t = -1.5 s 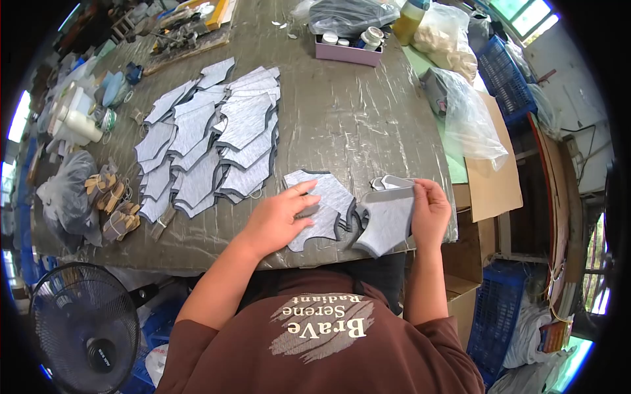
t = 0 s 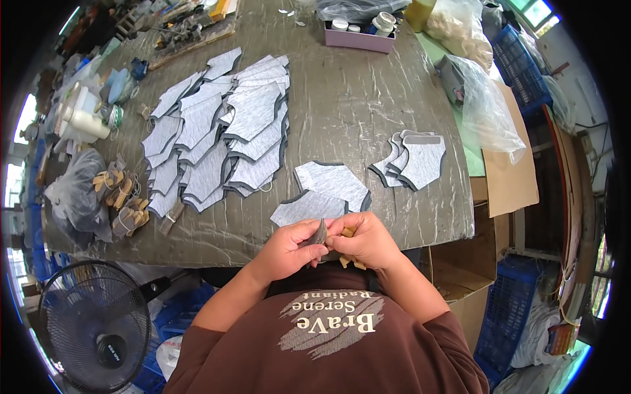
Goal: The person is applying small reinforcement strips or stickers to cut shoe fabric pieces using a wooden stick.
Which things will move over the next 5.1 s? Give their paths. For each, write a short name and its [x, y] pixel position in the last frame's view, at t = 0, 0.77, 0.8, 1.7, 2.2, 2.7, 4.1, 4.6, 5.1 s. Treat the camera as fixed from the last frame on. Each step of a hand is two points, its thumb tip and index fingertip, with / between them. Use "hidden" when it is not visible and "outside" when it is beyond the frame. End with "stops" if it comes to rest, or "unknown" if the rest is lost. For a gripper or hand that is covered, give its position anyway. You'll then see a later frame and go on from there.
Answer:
gray fabric shoe piece: [308, 209] [308, 209] [308, 209] [277, 243] [275, 248] stops
bundle of tan-backed strips: [314, 237] [238, 234] [233, 234] [219, 230] [240, 228] [239, 229] [220, 236] [235, 228] [237, 228]
gray reinforcement strip: [321, 231] [275, 224] [269, 223] [271, 225] [272, 226] [272, 226] [257, 228] [268, 227] [270, 227]
wad of yellow backing papers: [351, 258] hidden hidden hidden hidden hidden [323, 234] hidden hidden
left hand: [324, 250]/[333, 231] [261, 239]/[258, 237] [254, 238]/[252, 236] [239, 234]/[237, 232] [253, 235]/[253, 237] [251, 236]/[251, 239] [241, 246]/[239, 248] [250, 239]/[248, 242] [250, 239]/[249, 243]
right hand: [327, 239]/[328, 242] [353, 192]/[358, 182] [344, 195]/[351, 179] [301, 260]/[297, 241] [300, 256]/[298, 238] [300, 257]/[298, 239] [299, 244]/[302, 229] [299, 249]/[296, 239] [302, 250]/[300, 240]

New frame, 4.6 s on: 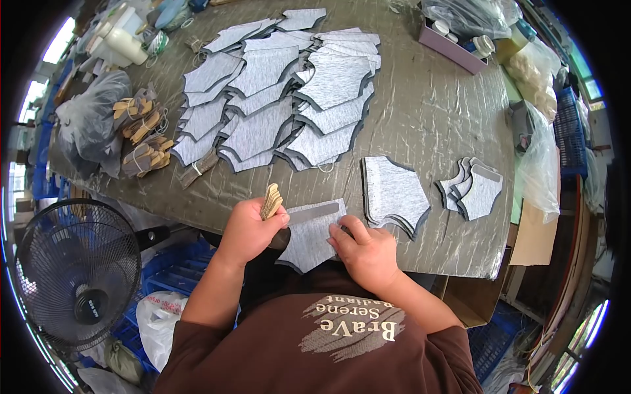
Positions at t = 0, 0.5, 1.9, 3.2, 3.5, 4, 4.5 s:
gray fabric shoe piece: [312, 235] [310, 236] [474, 213] stops
gray fabric shoe piece: [394, 191] [394, 191] [394, 191] [362, 241] [392, 247] stops
bundle of tan-backed strips: [271, 202] [274, 201] [340, 240] [336, 198] [348, 207] [357, 233] [331, 218]
gray reinforcement strip: [314, 212] [313, 212] [477, 191] stops
gray reinforcement strip: hidden hidden hidden hidden hidden [376, 242] [383, 262]
wad of yellow backing papers: hidden hidden hidden hidden [394, 247] [387, 257] [379, 269]
left hand: [284, 219]/[282, 221] [285, 218]/[282, 221] [318, 212]/[348, 200] [328, 215]/[338, 192] [348, 224]/[358, 195] [352, 245]/[368, 216] [348, 238]/[355, 218]
right hand: [335, 243]/[336, 232] [336, 245]/[339, 234] [345, 250]/[344, 227] [358, 256]/[378, 249] [372, 242]/[375, 239] [364, 240]/[363, 242] [377, 236]/[377, 245]

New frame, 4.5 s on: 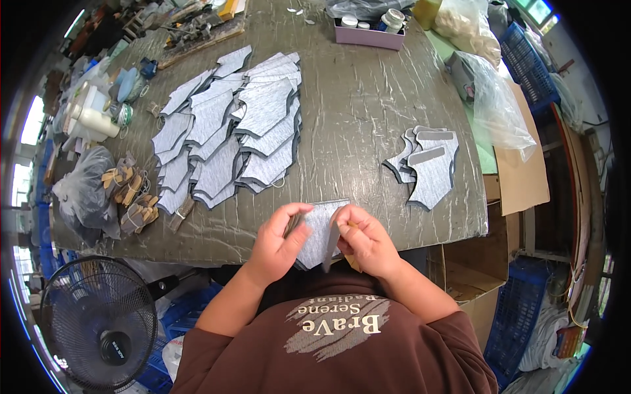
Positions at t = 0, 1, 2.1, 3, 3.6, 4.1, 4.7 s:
gray fabric shoe piece: [317, 233] [318, 239] [318, 239] [412, 192] [421, 187] stops
gray fabric shoe piece: hidden hidden hidden [309, 216] [315, 204] stops
bundle of tan-backed strips: [293, 224] [285, 206] [301, 238] [279, 202] [301, 220] [307, 223] [306, 229]
gray reinforcement strip: [331, 244] [324, 211] [315, 215] [417, 162] [425, 164] stops
wad of yellow backing papers: [349, 256] hidden hidden hidden hidden [335, 223] [338, 223]
left hand: [313, 237]/[315, 217] [299, 212]/[296, 215] [299, 233]/[304, 223] [291, 207]/[287, 193] [318, 251]/[302, 191] [325, 255]/[313, 194] [318, 251]/[319, 201]
right hand: [338, 227]/[339, 235] [340, 239]/[339, 228] [341, 231]/[326, 212] [427, 172]/[423, 159] [306, 226]/[308, 226] [314, 226]/[316, 226] [313, 230]/[314, 231]

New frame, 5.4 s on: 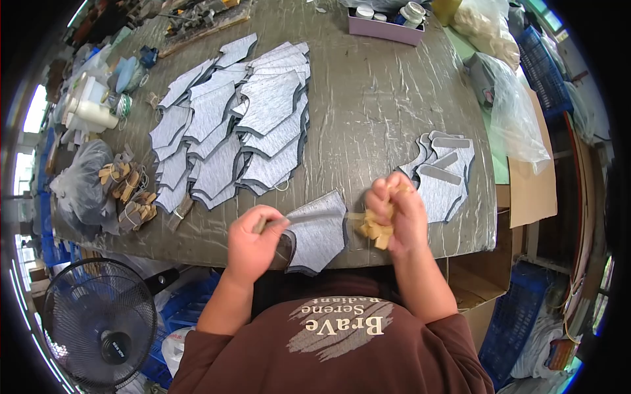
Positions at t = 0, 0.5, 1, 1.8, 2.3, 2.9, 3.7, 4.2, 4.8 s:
gray fabric shoe piece: [317, 234] [316, 236] [316, 236] [312, 240] [310, 243] [426, 213] [435, 199] stops
bundle of tan-backed strips: [259, 226] [269, 215] [274, 215] [279, 214] [285, 203] [287, 195] [327, 224] [327, 224] hidden
gray reinforcement strip: [311, 215] [314, 208] [314, 209] [309, 211] [313, 215] [425, 188] [438, 174] stops
wad of yellow backing papers: [375, 228] hidden hidden hidden hidden hidden [359, 231] [359, 230] [353, 252]
left hand: [287, 228]/[285, 225] [290, 217]/[287, 220] [292, 217]/[288, 220] [288, 216]/[288, 209] [300, 209]/[294, 208] [298, 200]/[296, 193] [322, 231]/[333, 211] [321, 232]/[333, 216] [320, 236]/[332, 224]
right hand: [384, 195]/[387, 194] [338, 230]/[336, 222] [341, 229]/[338, 222] [328, 221]/[332, 203] [333, 230]/[334, 225] [444, 190]/[448, 188] [329, 231]/[330, 232] [329, 233]/[327, 234] [329, 239]/[331, 239]

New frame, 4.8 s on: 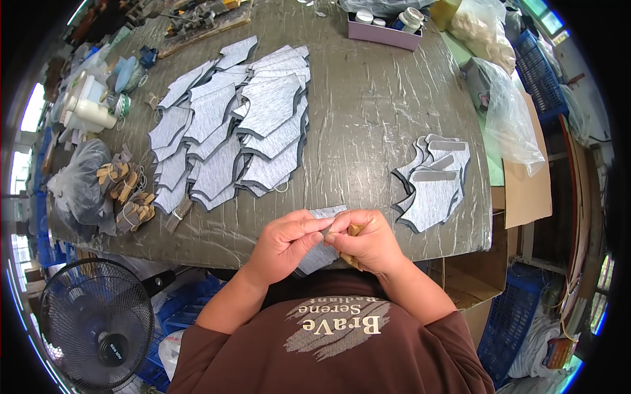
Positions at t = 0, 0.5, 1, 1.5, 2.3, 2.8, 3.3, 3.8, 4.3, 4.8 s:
gray fabric shoe piece: [317, 252] [317, 252] [313, 242] [314, 241] [311, 242] [314, 250] [423, 201] [430, 199] stops
bundle of tan-backed strips: hidden hidden [267, 217] [273, 216] [281, 221] hidden hidden hidden hidden hidden
gray reinforcement strip: [326, 231] [334, 258] [314, 216] [320, 216] [308, 216] [312, 229] [432, 172] stops
wad of yellow backing papers: [351, 252] [345, 254] hidden hidden hidden hidden hidden hidden hidden [338, 257]
left hand: [319, 237]/[330, 224] [324, 245]/[326, 227] [288, 219]/[286, 221] [294, 218]/[293, 220] [297, 229]/[289, 212] [301, 240]/[297, 221] [300, 232]/[292, 206] [334, 273]/[309, 195] [340, 272]/[311, 194] [309, 231]/[313, 206]
right hand: [327, 240]/[329, 240] [331, 234]/[331, 242] [344, 236]/[344, 229] [340, 241]/[338, 232] [328, 228]/[329, 211] [337, 237]/[341, 233] [446, 180]/[445, 174] [309, 239]/[308, 235] [310, 243]/[311, 239] [322, 230]/[324, 235]

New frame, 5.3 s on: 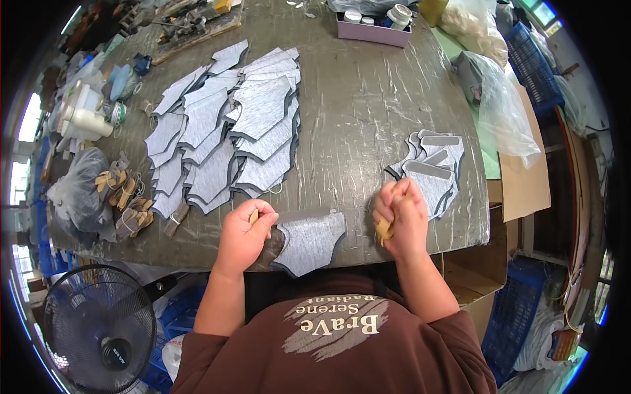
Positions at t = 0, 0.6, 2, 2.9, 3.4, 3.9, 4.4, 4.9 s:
gray fabric shoe piece: [310, 242] [310, 245] [314, 247] [419, 203] stops
bundle of tan-backed strips: [253, 217] [272, 217] hidden hidden hidden hidden hidden hidden
gray reinforcement strip: [303, 215] [316, 219] [318, 232] [430, 179] stops
wad of yellow backing papers: [383, 229] hidden hidden hidden hidden hidden hidden [325, 242]
left hand: [276, 217]/[275, 220] [291, 219]/[288, 221] [293, 236]/[281, 231] [344, 279]/[313, 195] [344, 283]/[307, 192] [324, 275]/[307, 191] [334, 281]/[309, 195] [315, 239]/[317, 232]
right hand: [384, 202]/[388, 202] [340, 247]/[334, 239] [342, 237]/[347, 231] [311, 248]/[311, 243] [310, 248]/[309, 245] [312, 241]/[309, 239] [312, 242]/[312, 244] [327, 226]/[325, 235]

